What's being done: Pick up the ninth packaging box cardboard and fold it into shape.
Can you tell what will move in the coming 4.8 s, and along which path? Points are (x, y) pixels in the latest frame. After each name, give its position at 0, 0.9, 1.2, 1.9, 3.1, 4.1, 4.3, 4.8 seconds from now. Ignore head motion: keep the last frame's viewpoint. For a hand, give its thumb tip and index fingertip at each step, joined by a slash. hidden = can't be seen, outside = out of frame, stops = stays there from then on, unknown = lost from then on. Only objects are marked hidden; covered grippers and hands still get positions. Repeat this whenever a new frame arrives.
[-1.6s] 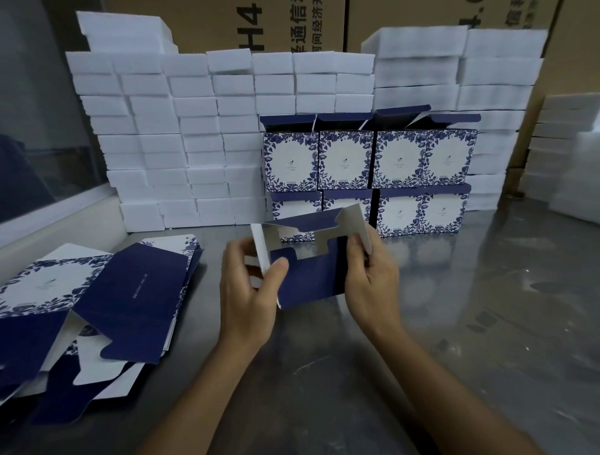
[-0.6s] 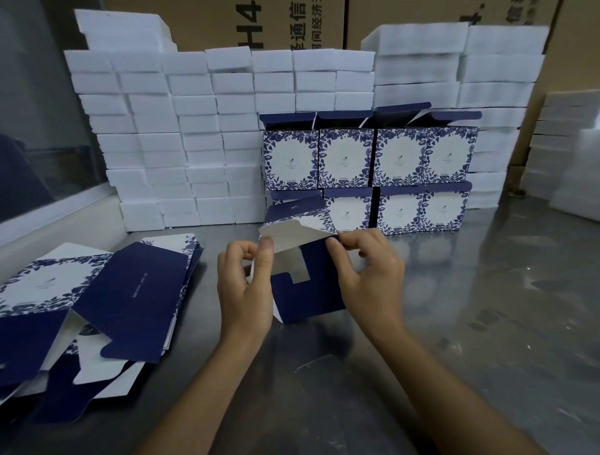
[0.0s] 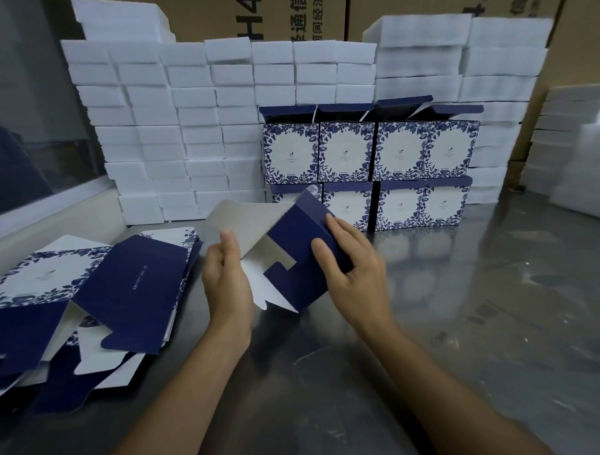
navy and white floral packaging box: (281, 251) (282, 250) (277, 250) (271, 246) (312, 258) (317, 255) (318, 256) (321, 248)
left hand: (224, 226)/(248, 238) (230, 225)/(244, 255) (222, 224)/(239, 254) (218, 221)/(228, 250) (282, 246)/(271, 259) (288, 259)/(269, 283) (286, 264)/(274, 289) (288, 260)/(273, 282)
right hand: (317, 243)/(326, 218) (327, 238)/(332, 216) (330, 238)/(332, 217) (329, 245)/(323, 227) (339, 224)/(339, 236) (348, 222)/(346, 239) (350, 222)/(347, 237) (370, 218)/(360, 238)

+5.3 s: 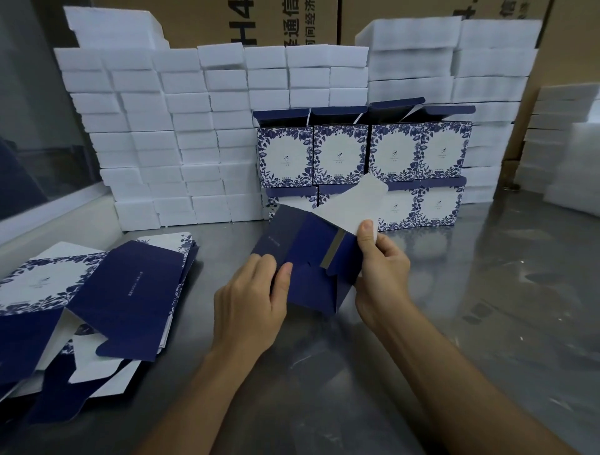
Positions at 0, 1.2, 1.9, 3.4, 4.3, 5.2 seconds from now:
navy and white floral packaging box: (314, 251) (289, 255) (295, 252) (295, 262) (288, 260) (286, 258)
left hand: (282, 262)/(268, 284) (246, 246)/(255, 232) (270, 259)/(275, 247) (268, 254)/(266, 248) (278, 283)/(237, 236) (278, 274)/(253, 253)
right hand: (362, 222)/(350, 234) (317, 245)/(316, 235) (290, 260)/(286, 251) (326, 246)/(331, 251) (299, 279)/(318, 258) (308, 259)/(323, 224)

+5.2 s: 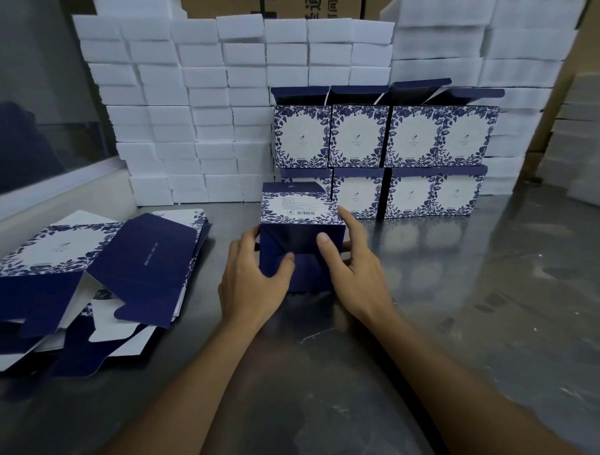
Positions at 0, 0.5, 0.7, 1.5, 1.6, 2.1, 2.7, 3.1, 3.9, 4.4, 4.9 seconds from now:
navy and white floral packaging box: (300, 236) (301, 226) (300, 215) (295, 231) (291, 231) (314, 238) (294, 214) (291, 219) (308, 228) (313, 230) (314, 228)
left hand: (292, 252)/(267, 230) (256, 233)/(260, 256) (254, 248)/(262, 244) (287, 255)/(253, 239) (284, 247)/(248, 232) (322, 279)/(267, 216) (307, 270)/(238, 205) (302, 272)/(239, 202) (312, 280)/(257, 201) (320, 281)/(266, 200) (327, 280)/(268, 202)
right hand: (323, 237)/(339, 204) (342, 227)/(344, 235) (337, 242)/(341, 230) (328, 256)/(335, 231) (333, 247)/(329, 230) (352, 218)/(336, 222) (319, 231)/(315, 268) (312, 243)/(316, 284) (341, 232)/(347, 268) (360, 231)/(364, 259) (360, 225)/(350, 245)

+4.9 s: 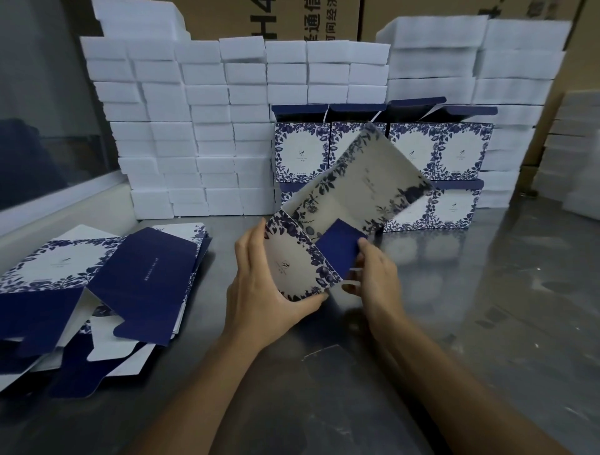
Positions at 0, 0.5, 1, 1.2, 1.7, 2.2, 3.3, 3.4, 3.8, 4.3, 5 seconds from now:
navy and white floral packaging box: (314, 244) (318, 252) (318, 258) (312, 255) (304, 246) (301, 244) (317, 267) (312, 268) (313, 263) (295, 258) (294, 233)
left hand: (328, 296)/(269, 218) (299, 267)/(284, 256) (276, 248)/(280, 256) (258, 242)/(263, 243) (282, 246)/(270, 246) (272, 245)/(275, 268) (239, 246)/(256, 253) (252, 245)/(272, 248) (250, 228)/(271, 230) (249, 223)/(277, 229) (253, 230)/(275, 236)
right hand: (360, 240)/(350, 261) (355, 225)/(330, 230) (356, 227)/(336, 235) (356, 227)/(334, 227) (351, 228)/(340, 234) (353, 229)/(346, 225) (383, 211)/(346, 233) (371, 216)/(342, 241) (359, 214)/(328, 230) (336, 224)/(326, 236) (365, 214)/(352, 223)

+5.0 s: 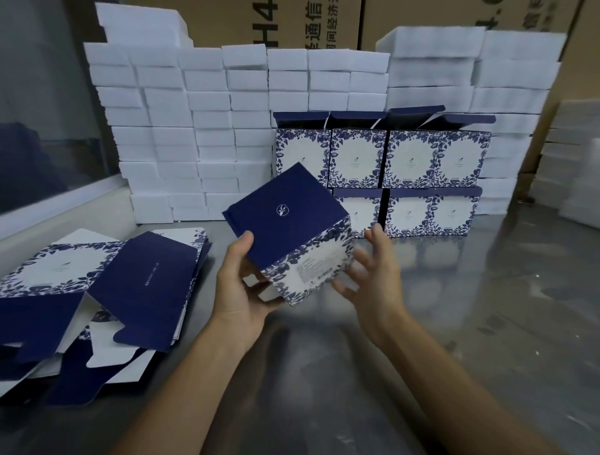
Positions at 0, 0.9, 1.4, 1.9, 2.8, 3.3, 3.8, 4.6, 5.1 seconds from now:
navy and white floral packaging box: (295, 239) (304, 232) (303, 226) (306, 235) (301, 238) (266, 252) (311, 270) (314, 272) (318, 271)
left hand: (256, 236)/(277, 242) (298, 251)/(293, 253) (301, 256)/(295, 246) (299, 262)/(293, 255) (233, 247)/(247, 233) (285, 243)/(227, 226) (306, 283)/(300, 242) (290, 249)/(300, 240) (287, 249)/(297, 241)
right hand: (366, 221)/(353, 230) (307, 253)/(348, 231) (328, 239)/(344, 223) (353, 235)/(340, 243) (313, 274)/(358, 217) (287, 292)/(306, 273) (350, 241)/(358, 272) (311, 247)/(308, 244) (333, 248)/(334, 241)

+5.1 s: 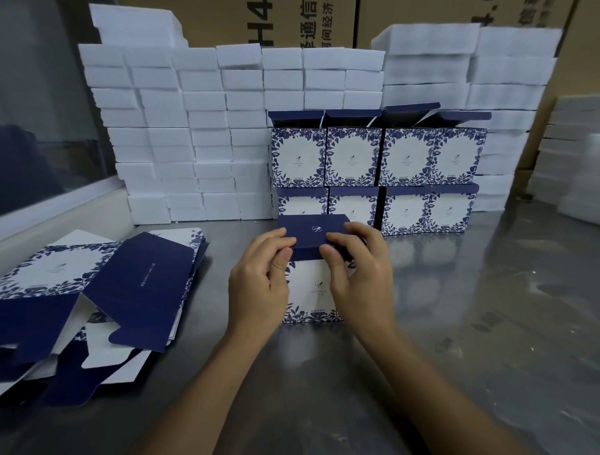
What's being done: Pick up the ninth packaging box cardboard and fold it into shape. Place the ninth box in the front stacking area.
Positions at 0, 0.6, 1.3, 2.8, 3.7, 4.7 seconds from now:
navy and white floral packaging box: (312, 269) (311, 267) (311, 245) (308, 230) stops
flat navy floral box cardboard: (113, 276) (113, 276) (113, 276) (113, 276) (112, 297) (106, 297)
left hand: (281, 248)/(292, 240) (278, 247)/(286, 237) (293, 291)/(295, 270) (269, 280)/(269, 280) (175, 284)/(168, 286) (179, 277)/(173, 290)
right hand: (328, 247)/(329, 240) (344, 241)/(340, 240) (306, 270)/(311, 223) (316, 265)/(318, 239) (349, 271)/(343, 272) (316, 291)/(313, 297)

